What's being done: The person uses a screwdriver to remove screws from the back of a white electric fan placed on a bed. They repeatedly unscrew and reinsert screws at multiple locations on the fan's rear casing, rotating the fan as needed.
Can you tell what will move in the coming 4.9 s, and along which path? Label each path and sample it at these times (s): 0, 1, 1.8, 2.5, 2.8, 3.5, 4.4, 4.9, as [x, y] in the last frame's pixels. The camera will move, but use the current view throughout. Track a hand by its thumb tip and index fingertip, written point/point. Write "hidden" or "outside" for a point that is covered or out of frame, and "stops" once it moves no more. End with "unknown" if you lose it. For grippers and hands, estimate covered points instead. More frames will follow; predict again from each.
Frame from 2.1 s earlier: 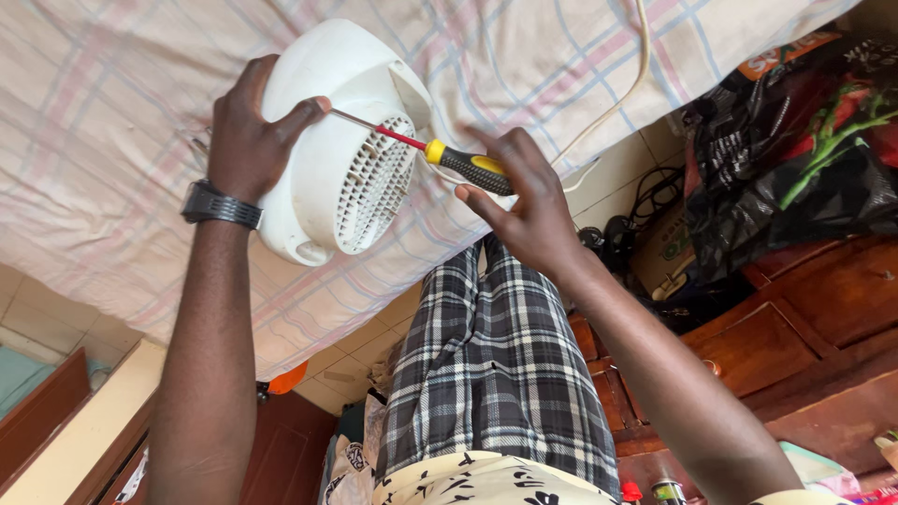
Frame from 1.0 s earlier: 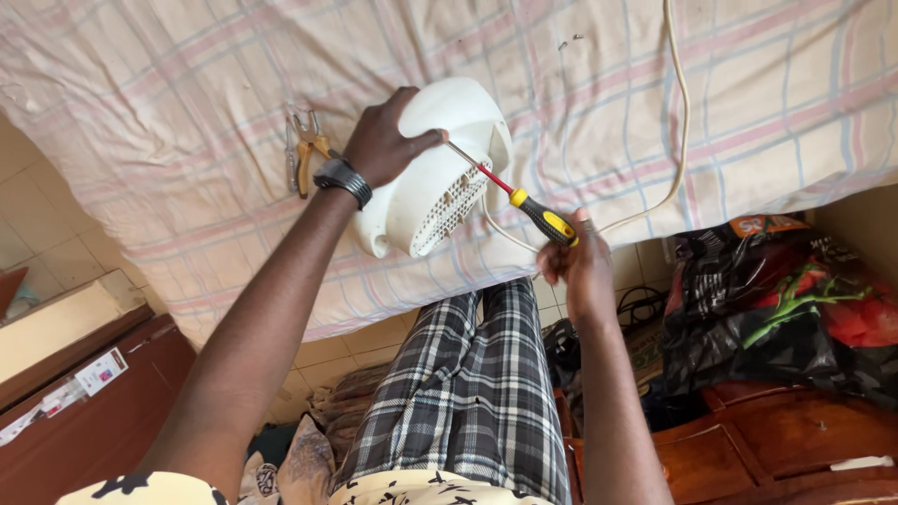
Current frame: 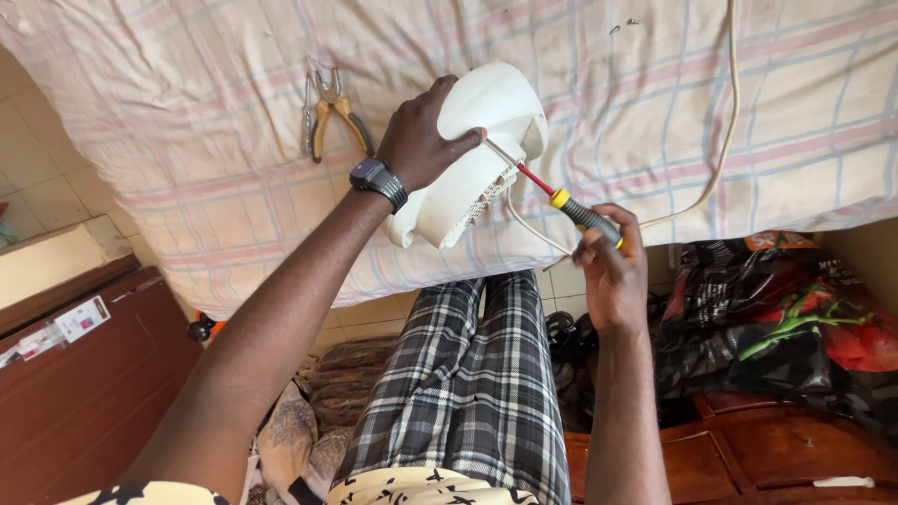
yellow and black screwdriver with red shaft: [556, 195] [545, 193] [536, 193] [537, 195] [542, 188] [564, 184] [561, 182] [546, 171]
left hand: [484, 133]/[460, 83] [472, 134]/[443, 81] [466, 132]/[438, 81] [464, 131]/[439, 85] [463, 122]/[439, 79] [474, 124]/[449, 83] [475, 119]/[451, 81] [462, 111]/[445, 79]
right hand: [592, 231]/[598, 210] [596, 212]/[584, 200] [590, 217]/[577, 206] [565, 223]/[583, 199] [558, 223]/[572, 206] [575, 221]/[593, 209] [588, 197]/[591, 187] [580, 204]/[578, 189]

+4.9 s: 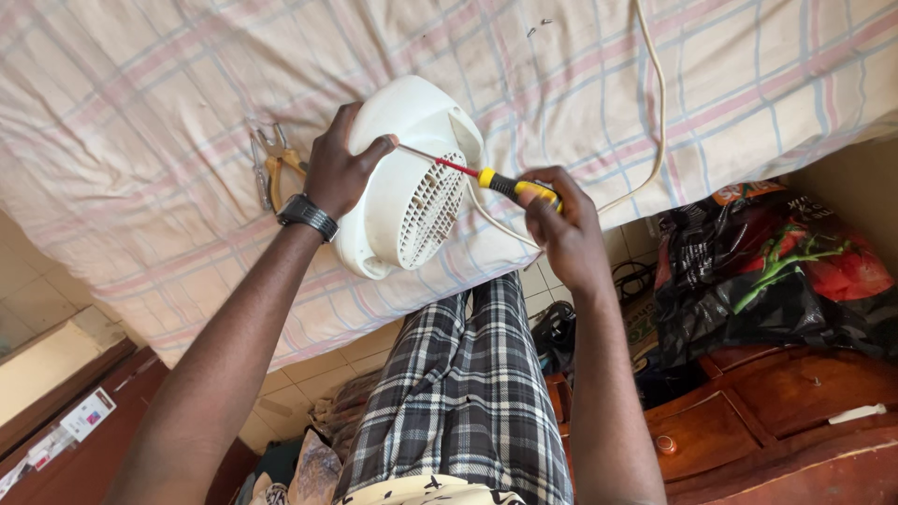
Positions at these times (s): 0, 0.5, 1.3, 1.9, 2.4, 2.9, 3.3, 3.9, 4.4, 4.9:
white electric fan: [407, 175] [408, 174] [414, 179] [480, 180] [537, 196] [536, 199] [532, 196] [408, 221] [358, 235] [353, 234]
yellow and black screwdriver with red shaft: [483, 177] [487, 181] [569, 142] [571, 101] stops
left hand: [395, 137]/[375, 110] [400, 138]/[377, 114] [397, 133]/[382, 114] [469, 155]/[457, 90] [577, 191]/[556, 118] [597, 162]/[580, 103] [578, 155]/[570, 117] [358, 209]/[332, 156] [277, 203]/[309, 194] [261, 214]/[306, 201]
right hand: [526, 201]/[522, 187] [508, 212]/[519, 187] [569, 185]/[585, 167] [554, 109]/[512, 106] [594, 114]/[551, 110] [585, 109]/[553, 111] [586, 111]/[554, 113] [570, 125]/[566, 115] [546, 19]/[541, 11] unknown

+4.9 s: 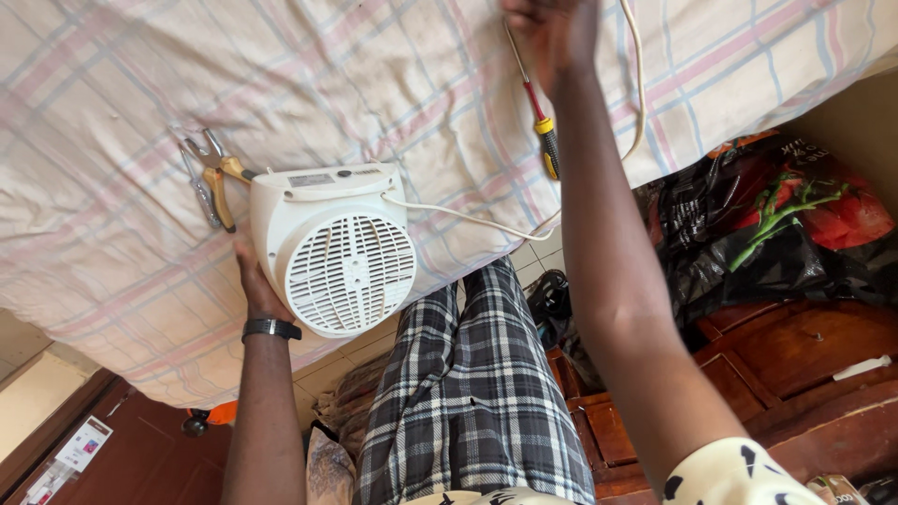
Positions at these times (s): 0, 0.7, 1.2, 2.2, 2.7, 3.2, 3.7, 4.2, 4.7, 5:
white electric fan: [334, 248] [351, 250] [378, 184] [308, 161] [359, 181] [321, 168] [321, 175] [363, 185] [372, 187] [374, 189]
yellow and black screwdriver with red shaft: [539, 112] [558, 149] [520, 220] [377, 315] [457, 250] [416, 282] [381, 294] [410, 293] [447, 278] [452, 270]
left hand: [234, 244]/[279, 220] [264, 223]/[300, 206] [301, 119]/[342, 133] [231, 183]/[230, 156] [287, 134]/[288, 116] [222, 132]/[249, 127] [221, 138]/[251, 133] [283, 147]/[294, 125] [289, 174]/[310, 143] [304, 191]/[315, 158]

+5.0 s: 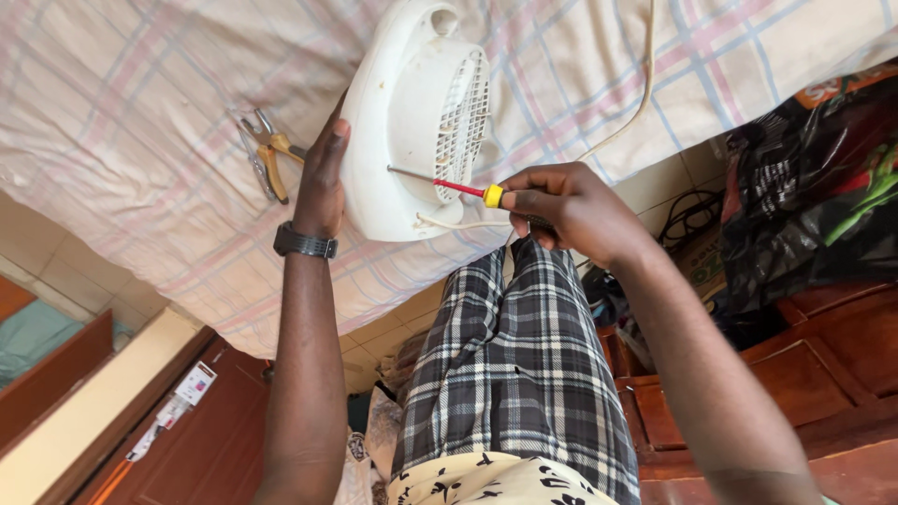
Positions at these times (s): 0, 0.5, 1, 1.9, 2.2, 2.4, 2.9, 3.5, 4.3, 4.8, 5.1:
yellow and black screwdriver with red shaft: [488, 194] [484, 179] [490, 174] [477, 180] [478, 177] [482, 181] [482, 182] [497, 176] [482, 173] [489, 155] [481, 150]
left hand: [343, 124]/[356, 96] [347, 105]/[360, 75] [369, 106]/[363, 68] [391, 154]/[362, 85] [392, 155]/[363, 88] [391, 157]/[363, 87] [393, 157]/[366, 86] [405, 151]/[376, 78] [392, 143]/[370, 77] [397, 141]/[369, 92] [396, 135]/[360, 84]
right hand: [507, 196]/[496, 200] [502, 193]/[489, 167] [503, 187]/[496, 184] [493, 193]/[477, 156] [525, 166]/[482, 171] [511, 181]/[491, 182] [511, 193]/[492, 181] [520, 202]/[503, 166] [521, 180]/[511, 165] [531, 174]/[539, 143] [527, 156]/[522, 147]

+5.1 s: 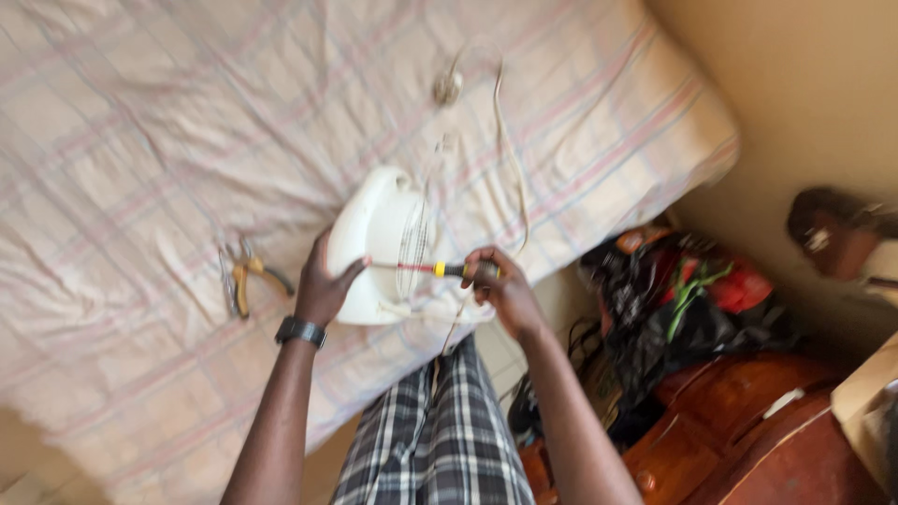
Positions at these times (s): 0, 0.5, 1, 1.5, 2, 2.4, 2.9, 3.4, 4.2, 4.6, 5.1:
left hand: [367, 260]/[338, 225] [356, 270]/[331, 238] stops
right hand: [472, 270]/[468, 264] [457, 276]/[450, 264] [464, 270]/[451, 266] [451, 276]/[447, 262] [456, 265]/[450, 269] [456, 271]/[453, 273] [458, 279]/[451, 262] [460, 279]/[451, 265] [451, 278]/[451, 258] [458, 276]/[453, 253] [467, 255]/[453, 266]

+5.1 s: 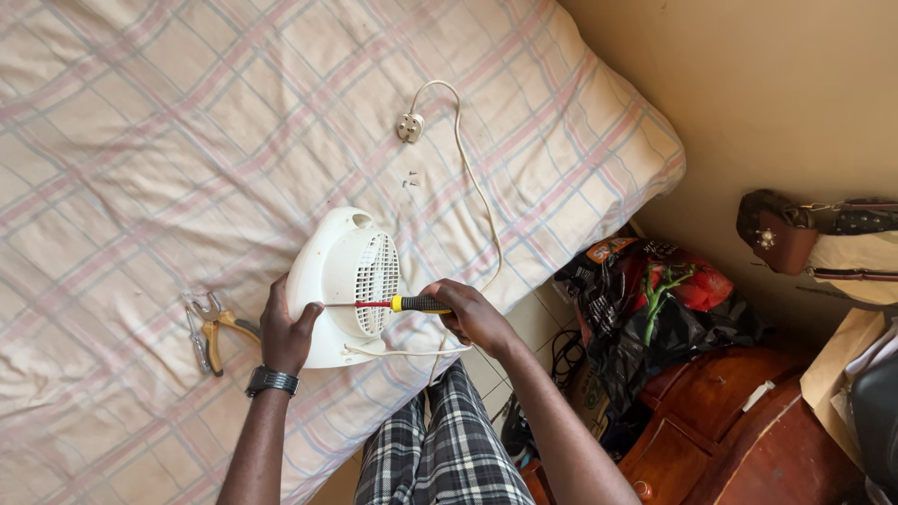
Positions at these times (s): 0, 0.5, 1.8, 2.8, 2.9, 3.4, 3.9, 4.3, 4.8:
white electric fan: [342, 290] [355, 284] [362, 272] [360, 272] [360, 271] [364, 273] [365, 265] [360, 270] [324, 282]
yellow and black screwdriver with red shaft: [393, 303] [402, 297] [409, 296] [406, 303] [409, 302] [420, 303] [414, 295] [398, 304] [323, 320]
left hand: [318, 304]/[294, 273] [332, 293]/[308, 266] [335, 288]/[309, 267] [319, 293]/[305, 266] [323, 289]/[305, 267] [343, 295]/[313, 264] [353, 284]/[302, 261] [343, 295]/[301, 263] [256, 291]/[245, 270]
right hand: [433, 286]/[420, 296] [435, 295]/[434, 281] [440, 297]/[444, 278] [439, 307]/[438, 296] [438, 312]/[438, 297] [455, 298]/[456, 295] [443, 304]/[449, 283] [424, 317]/[433, 298] [336, 341]/[346, 302]

